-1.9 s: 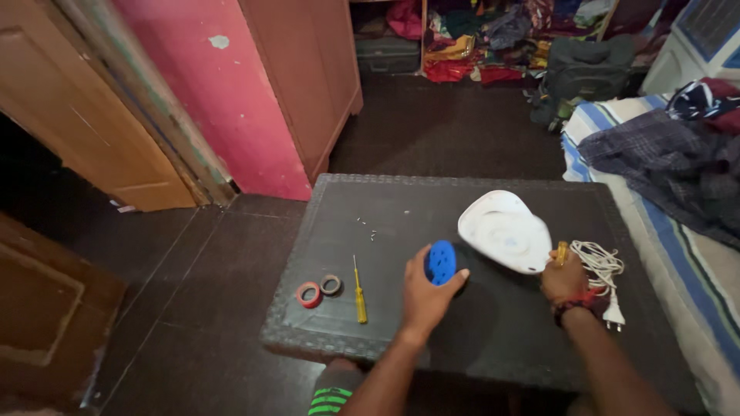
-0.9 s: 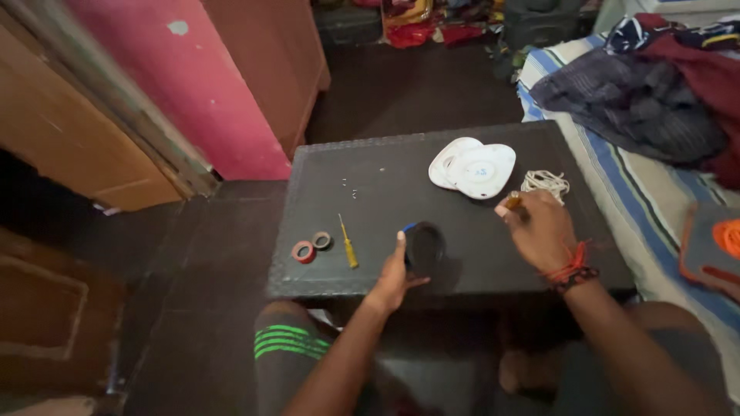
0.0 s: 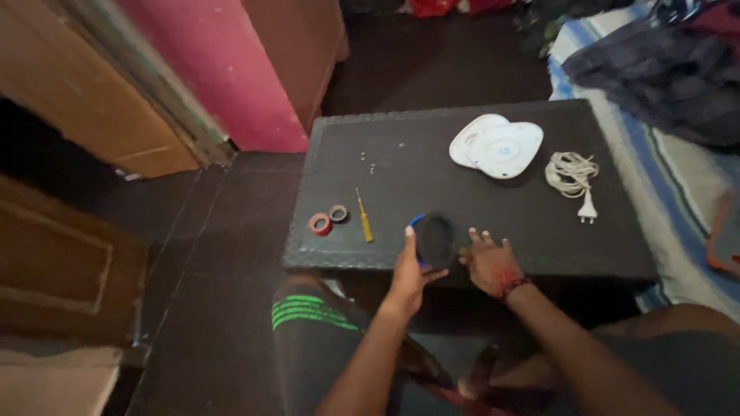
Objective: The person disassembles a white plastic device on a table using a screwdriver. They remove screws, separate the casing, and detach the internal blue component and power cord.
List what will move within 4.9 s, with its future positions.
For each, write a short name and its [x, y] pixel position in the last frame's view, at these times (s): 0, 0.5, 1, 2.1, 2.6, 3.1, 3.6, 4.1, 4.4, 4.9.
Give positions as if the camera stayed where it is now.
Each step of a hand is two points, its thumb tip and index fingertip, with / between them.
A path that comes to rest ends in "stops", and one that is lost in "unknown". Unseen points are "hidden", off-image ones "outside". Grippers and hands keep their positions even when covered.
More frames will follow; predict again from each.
blue round socket plate: [415, 225] [430, 207] [437, 213] hidden hidden hidden [458, 229] [469, 258] stops
black round plastic housing: [435, 239] [450, 223] [458, 218] [482, 239] [479, 241] stops
amber-handled screwdriver: hidden hidden [494, 223] [507, 193] [498, 197] [491, 200] [480, 204] stops
left hand: [406, 231]/[434, 238] [422, 211]/[448, 221] [430, 207]/[453, 220] [479, 242]/[475, 222] [478, 242]/[474, 223] [479, 242]/[476, 223] [477, 237]/[465, 226] [476, 234]/[459, 228] stops
right hand: [466, 262]/[460, 251] [461, 272]/[458, 259] [488, 231]/[493, 222] [501, 194]/[508, 178] [493, 196]/[497, 183] [492, 200]/[492, 186] [482, 204]/[479, 188] [481, 190]/[486, 178] [474, 197]/[483, 179] [481, 196]/[478, 188]

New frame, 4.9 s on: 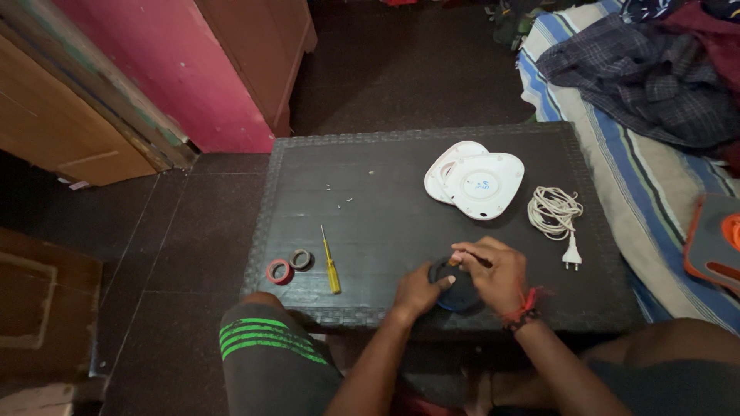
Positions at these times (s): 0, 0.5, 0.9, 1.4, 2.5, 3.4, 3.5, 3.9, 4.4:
right hand: [458, 253]/[455, 243] [464, 250]/[453, 230] [464, 247]/[465, 230] [447, 255]/[436, 240] [451, 256]/[451, 241] [460, 253]/[449, 236] [458, 254]/[444, 236] [464, 251]/[453, 237] [467, 251]/[457, 235]

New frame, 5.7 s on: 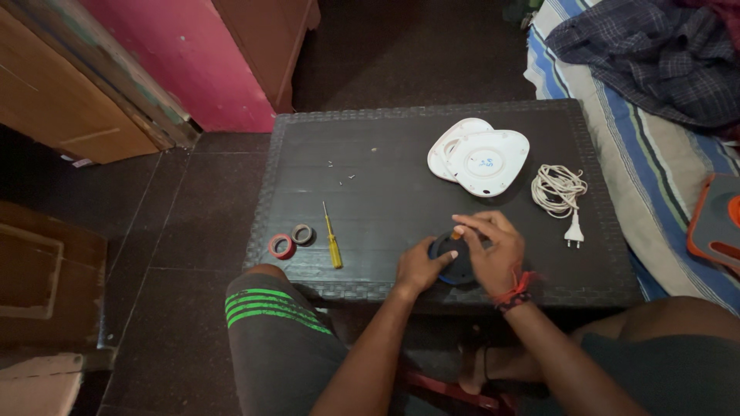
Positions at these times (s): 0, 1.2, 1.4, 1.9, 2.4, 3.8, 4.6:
black round plastic housing: [454, 259] [456, 256] [461, 245] [481, 244] [475, 247] [452, 254] [451, 253]
amber-handled screwdriver: [458, 235] [469, 223] [503, 215] [537, 218] [539, 232] [480, 245] [473, 251]
left hand: [454, 255]/[438, 240] [455, 252]/[438, 237] [454, 237]/[440, 229] [463, 239]/[483, 235] [476, 260]/[469, 231] [451, 255]/[430, 236] [449, 253]/[431, 236]
right hand: [460, 227]/[459, 213] [476, 216]/[465, 199] [515, 201]/[513, 184] [564, 201]/[569, 179] [558, 216]/[563, 190] [477, 246]/[468, 233] [473, 254]/[462, 240]

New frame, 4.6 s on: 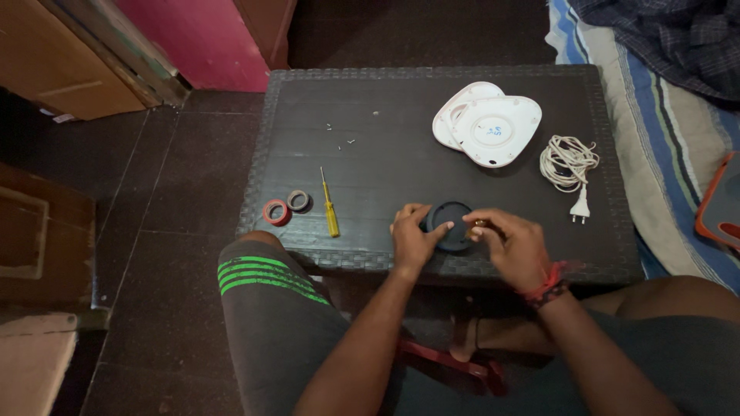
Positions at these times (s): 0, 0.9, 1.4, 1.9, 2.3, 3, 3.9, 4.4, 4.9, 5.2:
amber-handled screwdriver: [478, 226] [473, 234] [468, 239] [471, 234] [467, 235] [465, 232] stops
right hand: [477, 229]/[467, 215] [466, 233]/[471, 221] [473, 239]/[459, 224] [474, 231]/[474, 216] [470, 237]/[460, 217] [468, 230]/[458, 208] [462, 225]/[459, 210] [458, 232]/[452, 216] [464, 227]/[454, 209] [463, 227]/[459, 211]

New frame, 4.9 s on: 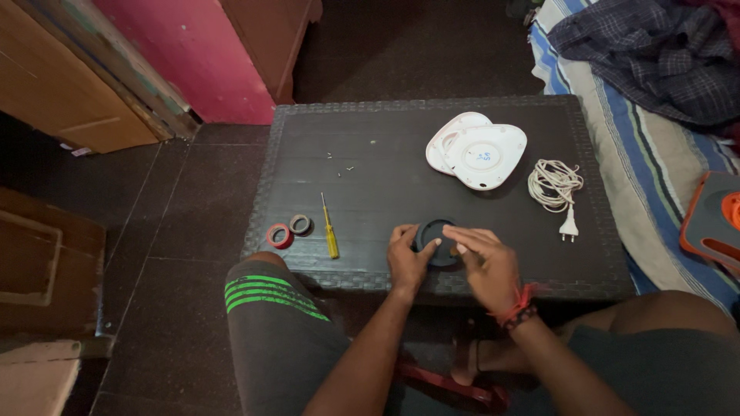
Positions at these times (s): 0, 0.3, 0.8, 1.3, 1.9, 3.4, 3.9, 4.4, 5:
black round plastic housing: [439, 244] [440, 241] [438, 241] [439, 242] [440, 243] [440, 242] [441, 239] [451, 241] [444, 225]
amber-handled screwdriver: [456, 250] [456, 248] [456, 250] [456, 250] [455, 250] [456, 247] [458, 246] [510, 239] hidden
left hand: [439, 241]/[421, 225] [439, 241]/[421, 225] [438, 240]/[422, 225] [437, 241]/[419, 225] [437, 241]/[422, 226] [437, 234]/[420, 225] [436, 237]/[413, 213] [461, 269]/[438, 214] [437, 224]/[454, 224]
right hand: [456, 245]/[446, 228] [455, 245]/[451, 230] [455, 248]/[455, 231] [455, 252]/[451, 236] [453, 249]/[448, 233] [456, 241]/[453, 226] [461, 240]/[455, 222] [530, 212]/[523, 195] [442, 248]/[470, 205]

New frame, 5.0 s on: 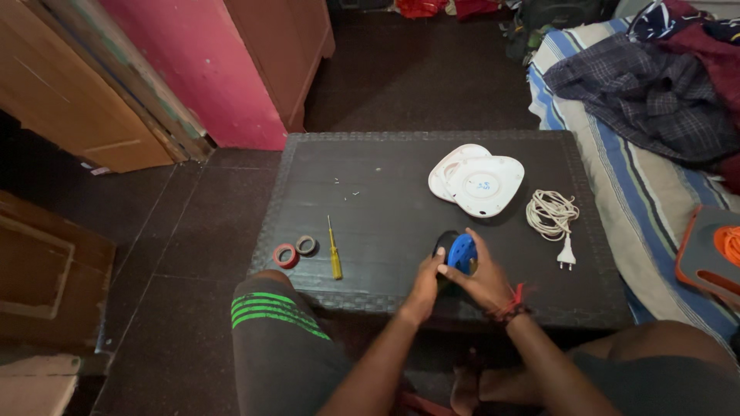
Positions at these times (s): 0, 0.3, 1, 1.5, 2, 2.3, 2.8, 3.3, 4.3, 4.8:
blue round socket plate: [461, 254] [457, 262] [495, 248] stops
black round plastic housing: [445, 248] [440, 255] [425, 250] [424, 244] [501, 245] [500, 246] [497, 250] [492, 251] [492, 251] [485, 251]
amber-handled screwdriver: hidden hidden [504, 288] [511, 255] [521, 296] [519, 298] [515, 300] [512, 300] stops
left hand: [438, 247]/[455, 248] [428, 249]/[456, 255] [394, 243]/[421, 238] [394, 235]/[416, 234] [470, 286]/[434, 254] [488, 300]/[454, 253] [447, 263]/[445, 239] [444, 259]/[457, 238] [426, 254]/[427, 253] [438, 252]/[442, 251]
right hand: [442, 270]/[470, 231] [440, 281]/[459, 232] [511, 246]/[516, 234] [512, 244]/[507, 227] [509, 233]/[509, 242] [508, 238]/[509, 246] [504, 242]/[504, 248] [500, 244]/[500, 250] [501, 246]/[507, 245] [495, 247]/[503, 243]

